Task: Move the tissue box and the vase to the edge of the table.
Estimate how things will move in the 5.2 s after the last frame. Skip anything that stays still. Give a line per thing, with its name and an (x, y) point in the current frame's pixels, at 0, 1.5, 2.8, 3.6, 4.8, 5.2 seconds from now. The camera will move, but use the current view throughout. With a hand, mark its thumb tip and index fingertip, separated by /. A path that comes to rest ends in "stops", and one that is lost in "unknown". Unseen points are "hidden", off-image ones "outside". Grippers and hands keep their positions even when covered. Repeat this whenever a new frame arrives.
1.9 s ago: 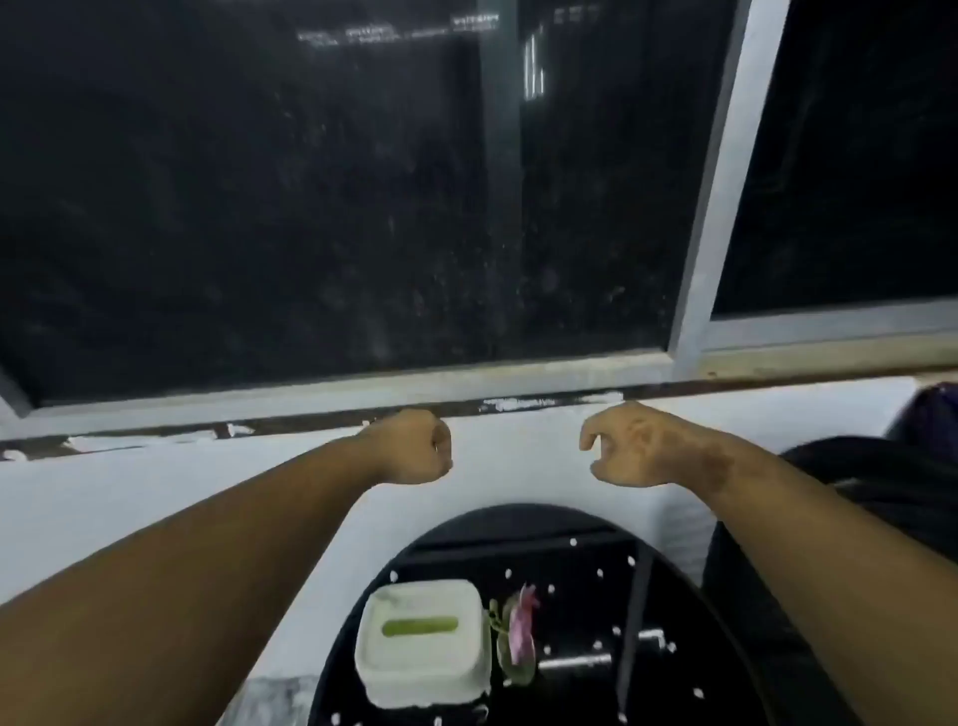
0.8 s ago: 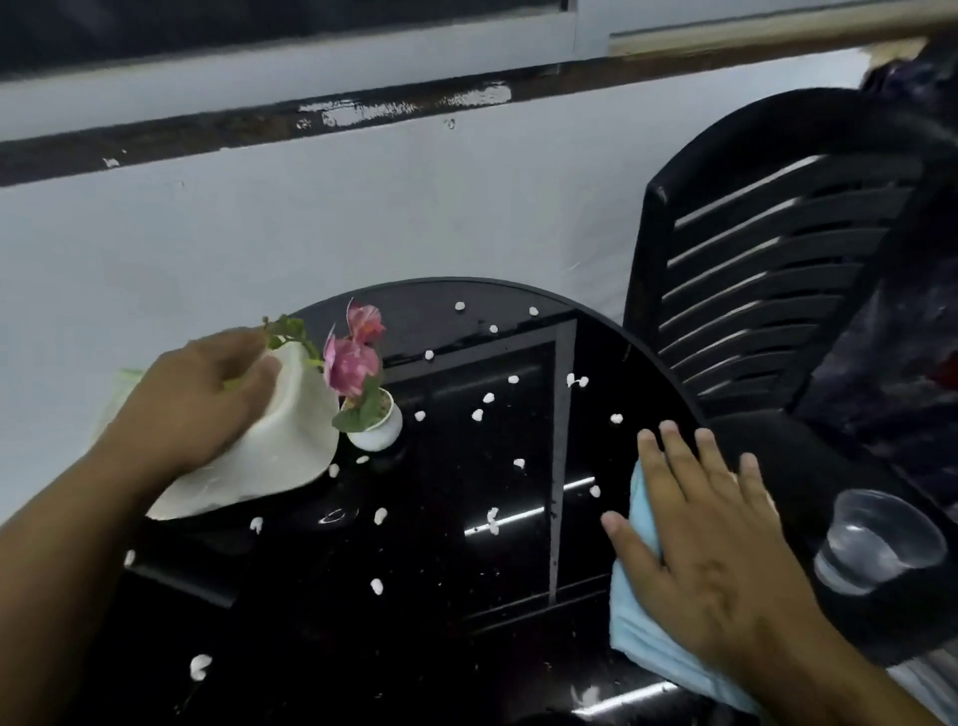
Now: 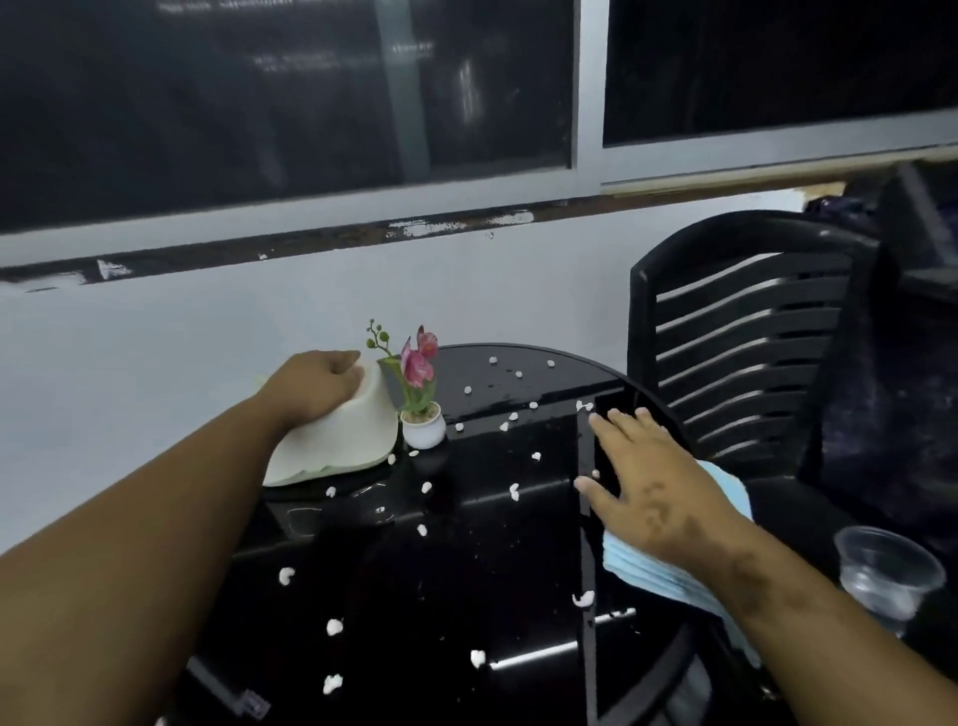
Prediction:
white and green tissue box: (335, 430) (332, 421) (304, 420) (307, 378) (415, 331) (417, 333)
small white vase with pink flowers: (419, 397) (500, 304) (495, 317) stops
left hand: (360, 369)/(357, 354) (355, 365)/(355, 346) (266, 335)/(272, 329) (296, 393)/(253, 352) (403, 340)/(370, 312) (393, 351)/(366, 341)
right hand: (575, 474)/(591, 411) (492, 342)/(480, 323) (370, 427)/(386, 363) (348, 387)/(362, 344) (445, 340)/(459, 293) (437, 372)/(448, 307)

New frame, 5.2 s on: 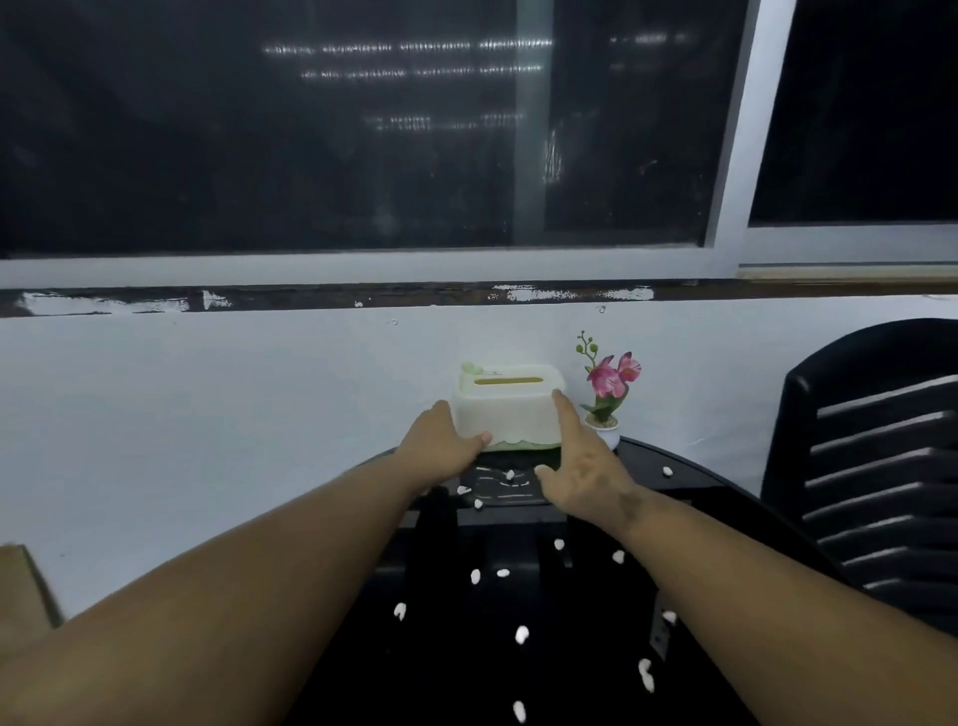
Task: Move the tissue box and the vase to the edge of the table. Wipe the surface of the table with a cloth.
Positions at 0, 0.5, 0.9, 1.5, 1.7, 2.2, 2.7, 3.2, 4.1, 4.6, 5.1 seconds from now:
light blue cloth: hidden outside outside (843, 672) (849, 655) outside (819, 640) (819, 725) (759, 560) outside (746, 518)
left hand: (489, 433)/(456, 414) (453, 608)/(450, 558) (456, 613)/(459, 572) (453, 603)/(457, 566) (457, 603)/(458, 568) (454, 607)/(458, 568) (452, 598)/(455, 558) (453, 602)/(456, 562) (456, 596)/(460, 536) stops
right hand: (538, 468)/(559, 391) (789, 705)/(805, 638) outside/(855, 666) (860, 682)/(858, 708) (790, 634)/(770, 567) outside/(669, 659) (791, 622)/(767, 564) outside/(707, 640) (712, 556)/(691, 516) outside/(680, 686) (730, 499)/(715, 492)

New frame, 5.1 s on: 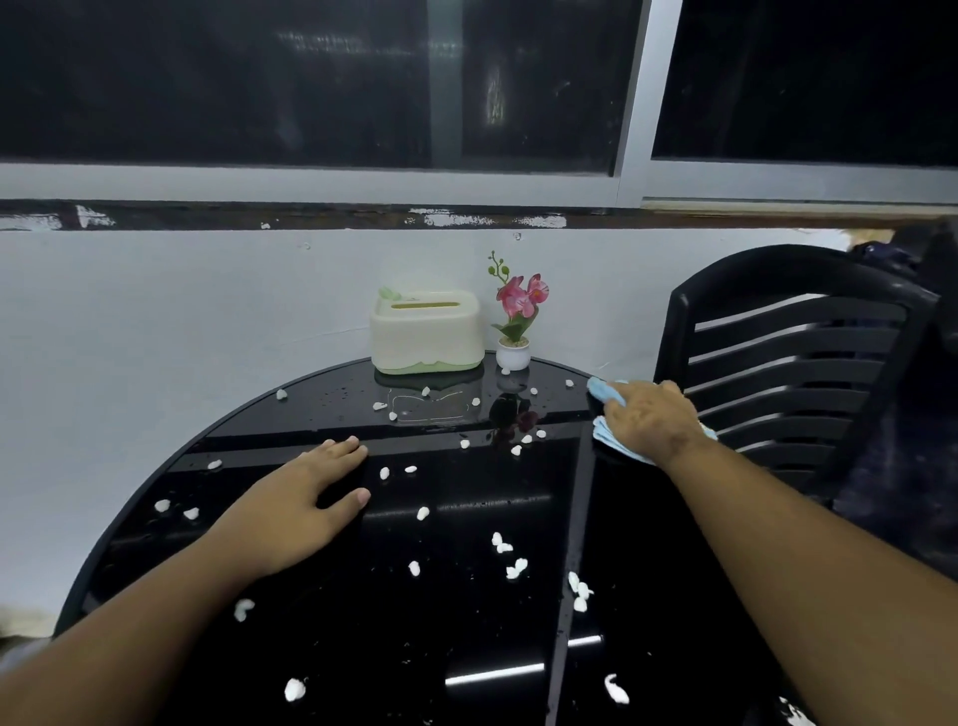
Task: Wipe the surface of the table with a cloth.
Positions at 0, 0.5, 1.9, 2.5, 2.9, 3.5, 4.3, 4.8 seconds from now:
light blue cloth: (636, 424) (584, 468) (512, 479) (592, 431) (564, 418) (532, 515) (507, 415) (455, 475)
left hand: (365, 489)/(371, 438) (367, 490)/(369, 439) (365, 490)/(368, 437) (365, 486)/(367, 436) (366, 486)/(368, 437) (366, 491)/(367, 441) (366, 485)/(365, 433) (338, 483)/(332, 441)
right hand: (617, 401)/(607, 399) (538, 466)/(516, 433) (464, 482)/(440, 454) (564, 413)/(553, 396) (523, 407)/(515, 384) (481, 524)/(448, 488) (465, 398)/(463, 388) (405, 476)/(377, 452)

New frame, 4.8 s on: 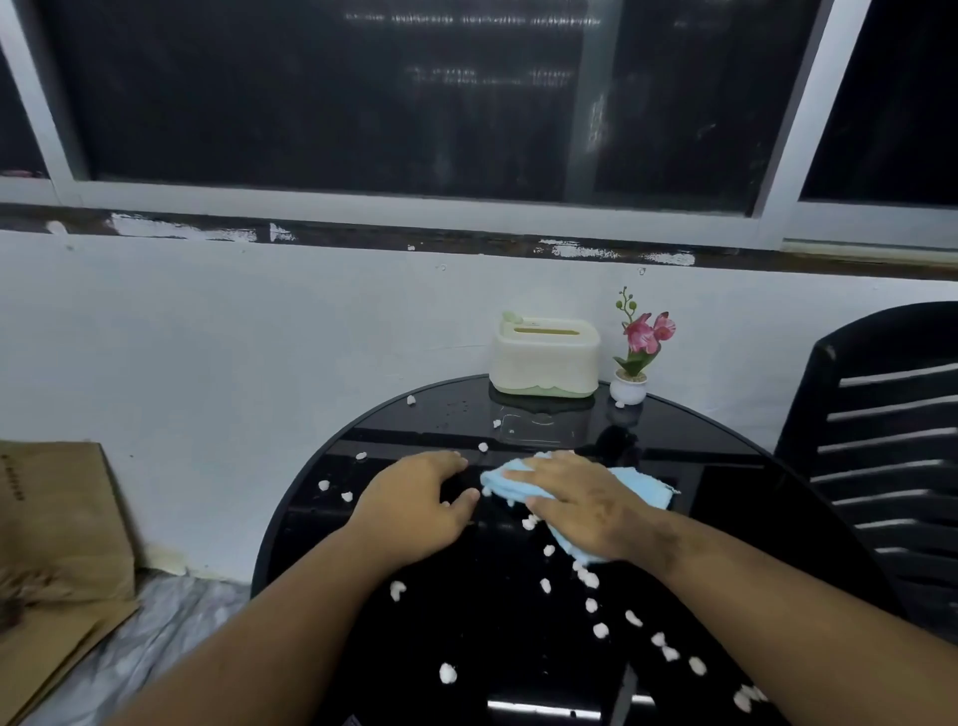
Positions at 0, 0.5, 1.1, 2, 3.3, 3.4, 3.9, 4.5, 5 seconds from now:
small white vase with pink flowers: (633, 361) (633, 361) (633, 361) (633, 361) (644, 350) (645, 340) (593, 313) (568, 311) (590, 294)
light blue cloth: (576, 498) (596, 455) (549, 478) (736, 484) (747, 481) (746, 482) (682, 431) (643, 420) (663, 490)
small white pebble: (620, 404) (620, 404) (620, 404) (620, 404) (620, 404) (620, 404) (620, 404) (621, 441) (623, 486)
left hand: (475, 487)/(467, 448) (469, 508)/(460, 456) (468, 508)/(454, 453) (504, 475)/(493, 445) (646, 383)/(657, 374) (647, 371)/(665, 363) (592, 348)/(615, 338) (567, 350)/(592, 340) (589, 335)/(615, 325)
right hand: (530, 491)/(503, 464) (571, 436)/(560, 419) (508, 475)/(481, 455) (719, 461)/(701, 438) (720, 457)/(703, 439) (713, 454)/(701, 435) (658, 404)/(654, 393) (618, 403)/(605, 388) (638, 481)/(599, 459)

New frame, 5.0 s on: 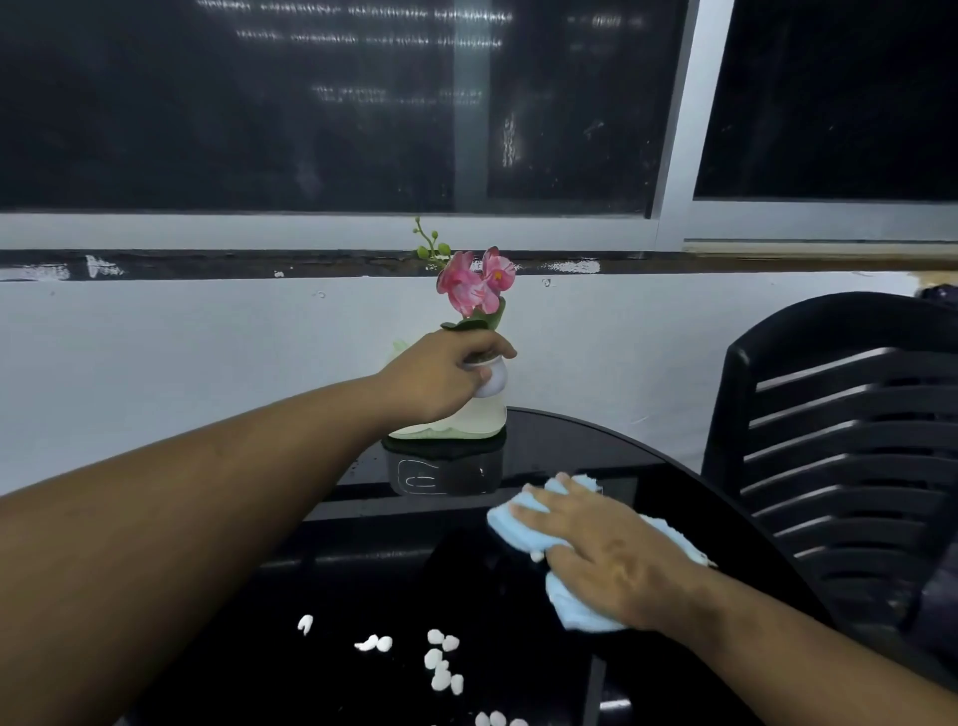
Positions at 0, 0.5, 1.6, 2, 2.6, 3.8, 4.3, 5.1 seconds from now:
white and green tissue box: (455, 407) (455, 407) (455, 407) (455, 407) (455, 407) (455, 407) (439, 392) (406, 338)
small white vase with pink flowers: (479, 317) (485, 308) (499, 299) (502, 305) (563, 358) (575, 384) stops
light blue cloth: (587, 546) (585, 493) (579, 536) (610, 583) (667, 507) (663, 507) (605, 507) (493, 436)
small white pebble: (536, 555) (564, 614) stops
left hand: (484, 366)/(514, 351) (491, 358)/(519, 344) (506, 351)/(537, 335) (506, 355)/(538, 343) (558, 400)/(585, 391) (476, 406)/(487, 383) (424, 406)/(452, 374) (410, 345)/(434, 300)
right hand: (557, 542)/(512, 513) (560, 480)/(537, 452) (559, 538)/(498, 518) outside/(515, 719) (633, 484)/(624, 443) (627, 484)/(606, 452) (563, 499)/(532, 469) (449, 437)/(461, 424)

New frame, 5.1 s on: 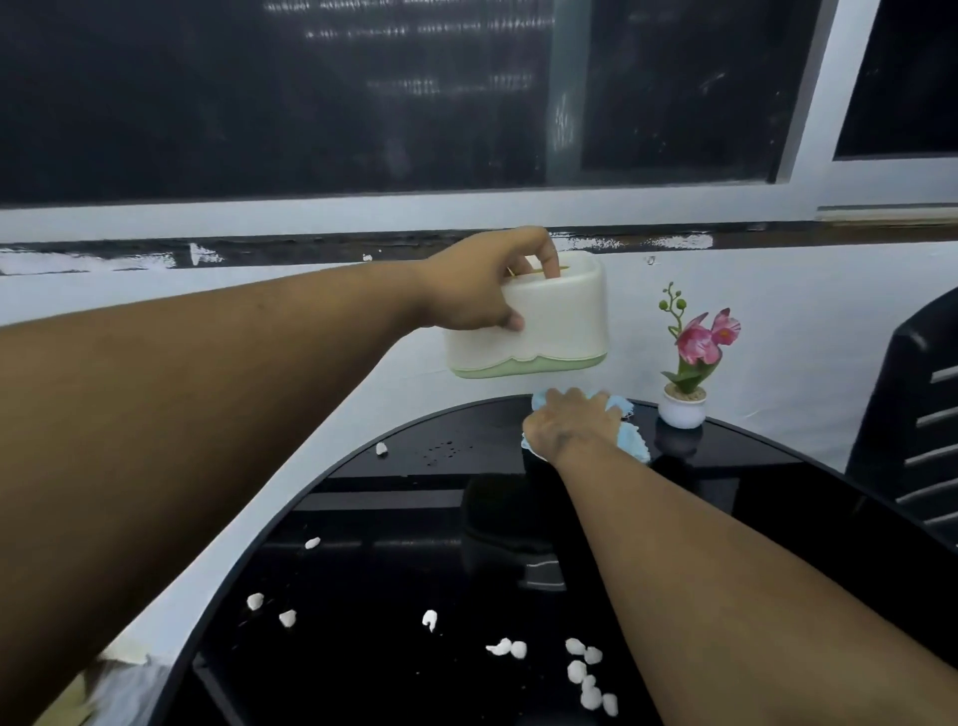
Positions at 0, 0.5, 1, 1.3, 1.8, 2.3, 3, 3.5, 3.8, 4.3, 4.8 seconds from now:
white and green tissue box: (528, 317) (532, 317) (539, 324) (538, 326) (529, 337) (512, 338) (523, 338) (564, 372) (600, 385) (598, 388) (612, 400)
light blue cloth: (591, 428) (473, 464) (561, 526) (610, 449) (603, 424) (510, 429) (509, 528) (742, 515) (821, 578) (820, 572) (817, 567)
left hand: (523, 326)/(552, 276) (528, 329)/(558, 277) (522, 336)/(555, 284) (524, 334)/(555, 286) (524, 340)/(555, 294) (512, 344)/(545, 296) (512, 344)/(546, 300) (545, 379)/(575, 342) (574, 395)/(605, 362) (574, 402)/(602, 369) (491, 567)/(493, 524)
right hand: (545, 428)/(553, 415) (438, 468)/(409, 443) (545, 520)/(503, 502) (598, 432)/(579, 419) (576, 415)/(578, 413) (473, 427)/(468, 400) (477, 534)/(438, 507) (717, 505)/(681, 466) (790, 568)/(739, 507) (777, 562)/(734, 498) (786, 551)/(752, 488)

